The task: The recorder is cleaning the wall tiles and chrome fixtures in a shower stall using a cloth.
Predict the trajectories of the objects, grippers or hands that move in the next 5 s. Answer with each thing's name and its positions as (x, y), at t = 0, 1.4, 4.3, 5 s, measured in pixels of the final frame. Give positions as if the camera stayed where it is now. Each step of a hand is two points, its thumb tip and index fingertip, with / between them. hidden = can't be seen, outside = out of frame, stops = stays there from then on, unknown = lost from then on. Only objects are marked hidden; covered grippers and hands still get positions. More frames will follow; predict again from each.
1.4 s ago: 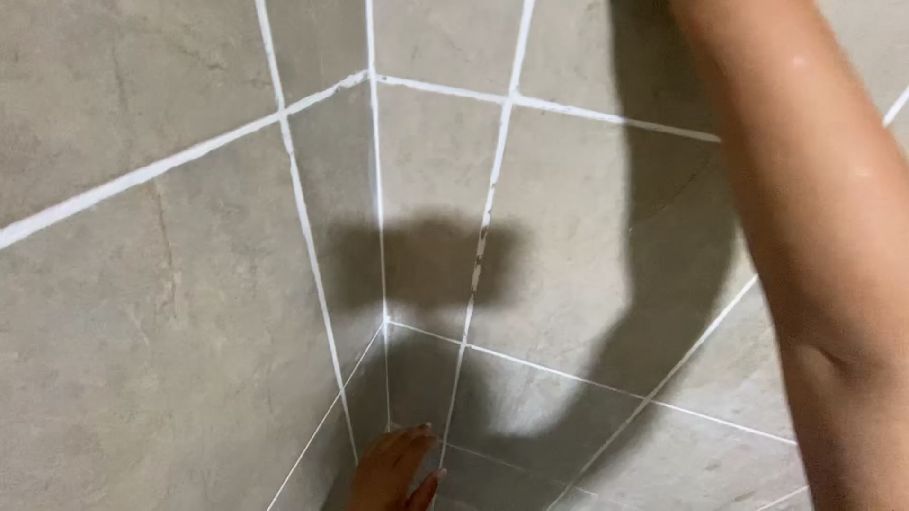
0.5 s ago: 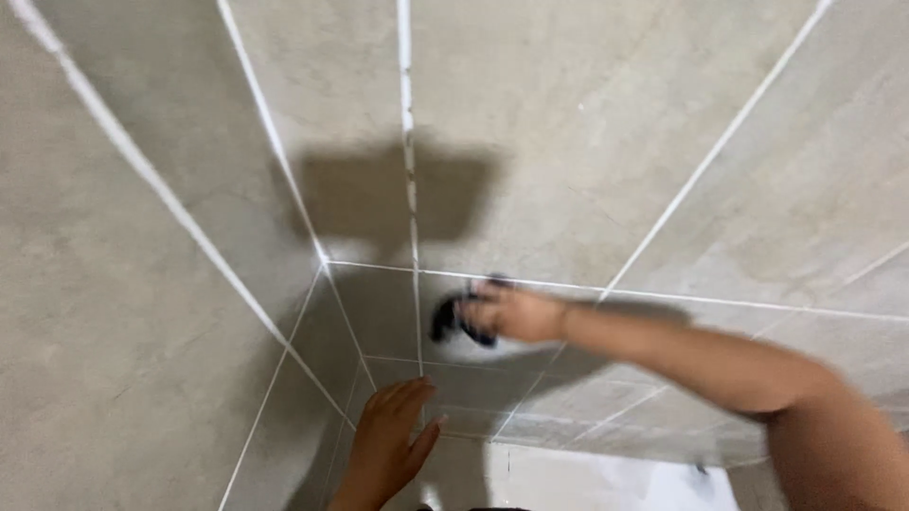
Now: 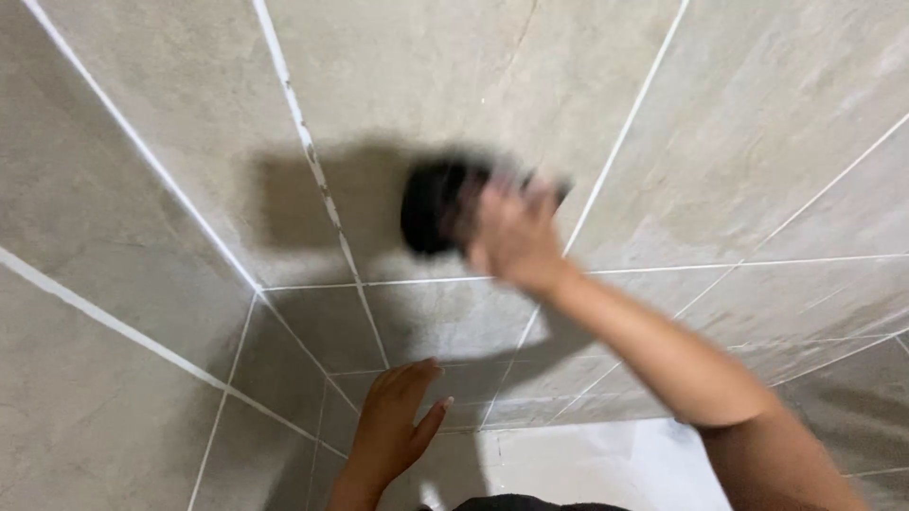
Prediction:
black patterned cloth: (457, 206) (478, 317) outside outside
left hand: (447, 399)/(438, 370) (433, 455)/(416, 424) (584, 407)/(592, 371) (581, 403)/(579, 374)
right hand: (475, 219)/(445, 191) (513, 320)/(481, 326) outside outside

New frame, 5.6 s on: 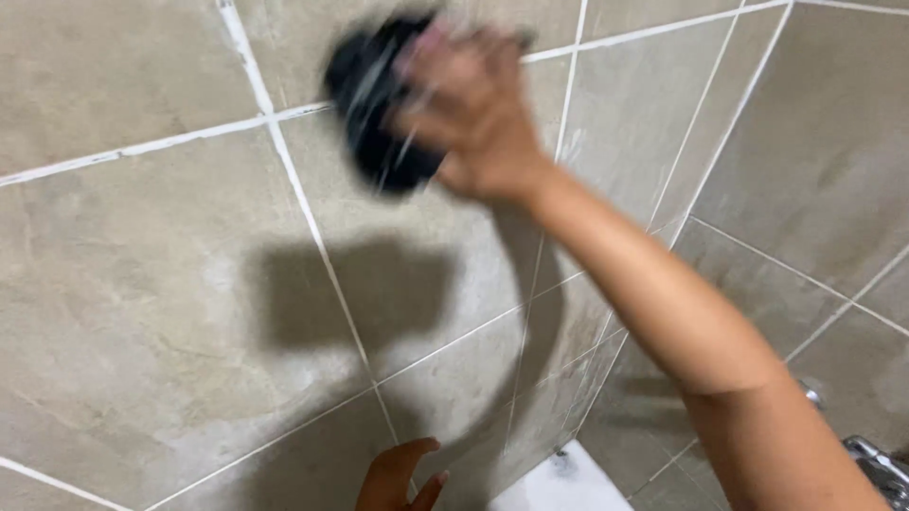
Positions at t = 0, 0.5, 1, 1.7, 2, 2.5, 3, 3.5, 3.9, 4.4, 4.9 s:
black patterned cloth: (395, 102) (421, 215) (502, 171) (606, 114) (587, 129) (447, 266) (576, 182) (608, 251) (427, 370) (522, 285) (547, 265)
left hand: (439, 474)/(432, 441) (425, 474)/(415, 446) (419, 475)/(409, 445) (418, 495)/(410, 462) (414, 503)/(406, 469) outside/(402, 484) outside/(393, 497) outside outside outside outside
right hand: (423, 145)/(393, 110) (429, 236)/(409, 230) unknown

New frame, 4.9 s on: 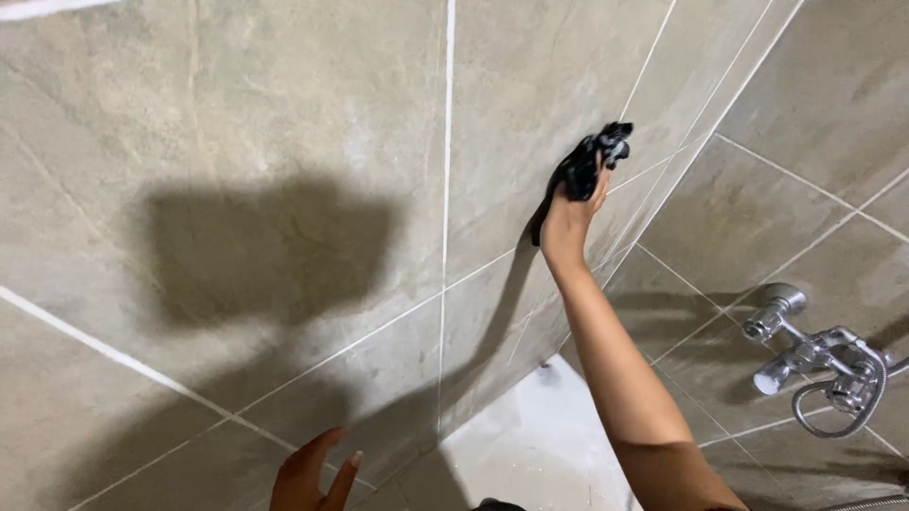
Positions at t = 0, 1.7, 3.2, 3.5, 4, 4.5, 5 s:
black patterned cloth: (585, 168) hidden (358, 270) (325, 222) (364, 374) (208, 378) (335, 325)
left hand: (356, 452)/(346, 430) (363, 425)/(344, 403) (313, 500)/(293, 480) (308, 505)/(288, 484) outside/(271, 501) outside/(255, 501) outside/(231, 499)

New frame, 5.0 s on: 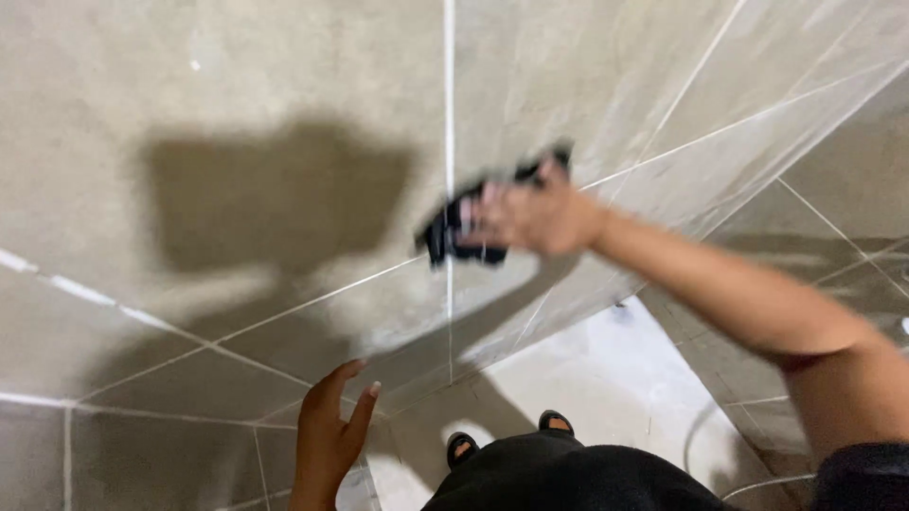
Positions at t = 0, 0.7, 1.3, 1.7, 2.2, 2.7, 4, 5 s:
black patterned cloth: (476, 220) (497, 296) (596, 163) (684, 173) (587, 234) (661, 186) (835, 92) outside
left hand: (377, 386)/(361, 365) (398, 377)/(389, 351) (419, 374)/(408, 347) (429, 373)/(419, 347) (455, 355)/(440, 336) (478, 336)/(462, 316) unknown
right hand: (499, 226)/(460, 224) (509, 315)/(496, 301) (570, 181)/(609, 153) (669, 172)/(673, 165) (578, 238)/(608, 218) (656, 189)/(678, 182) (817, 91)/(829, 86) outside

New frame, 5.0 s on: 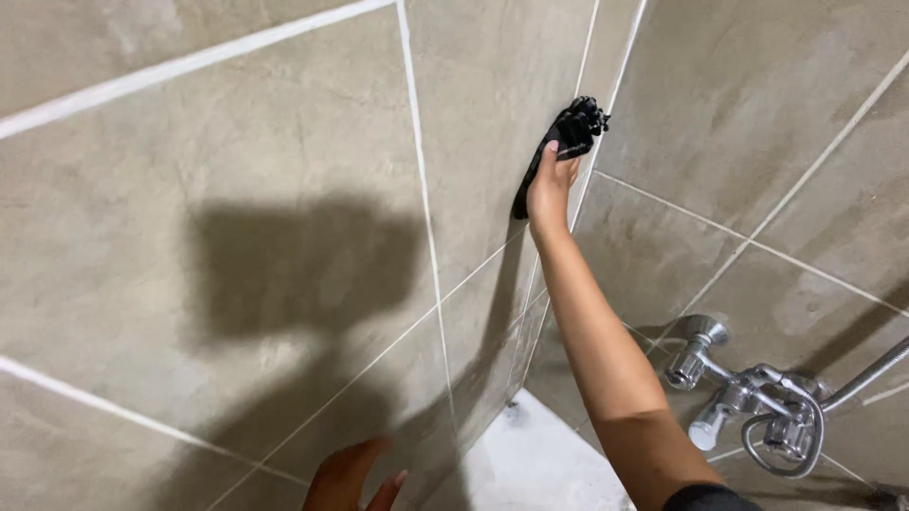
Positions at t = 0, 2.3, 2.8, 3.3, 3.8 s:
black patterned cloth: (568, 142) (296, 26) (121, 226) outside outside
right hand: (547, 146)/(575, 133) (325, 68)/(275, 27) (168, 225)/(85, 245) unknown

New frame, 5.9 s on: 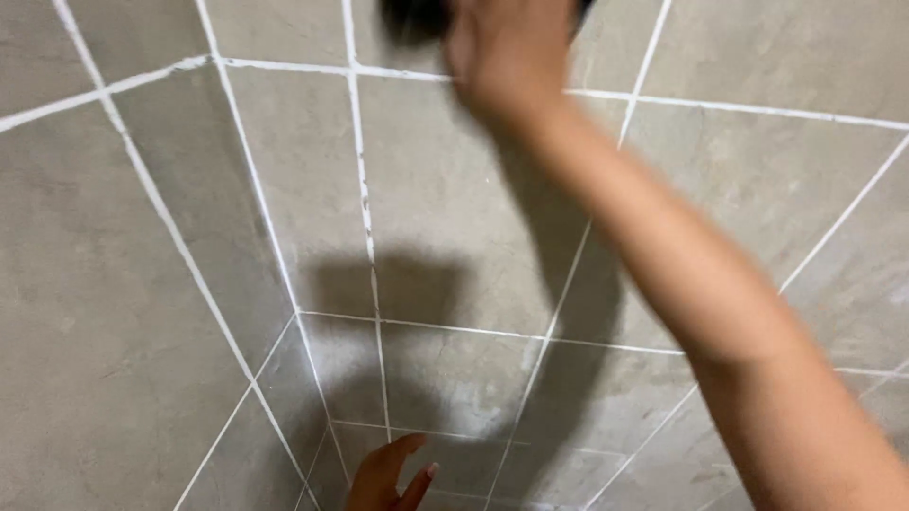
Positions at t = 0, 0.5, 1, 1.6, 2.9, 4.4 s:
black patterned cloth: hidden hidden hidden (480, 430) (593, 263) (670, 283)
left hand: (431, 463)/(421, 431) (408, 493)/(398, 466) unknown

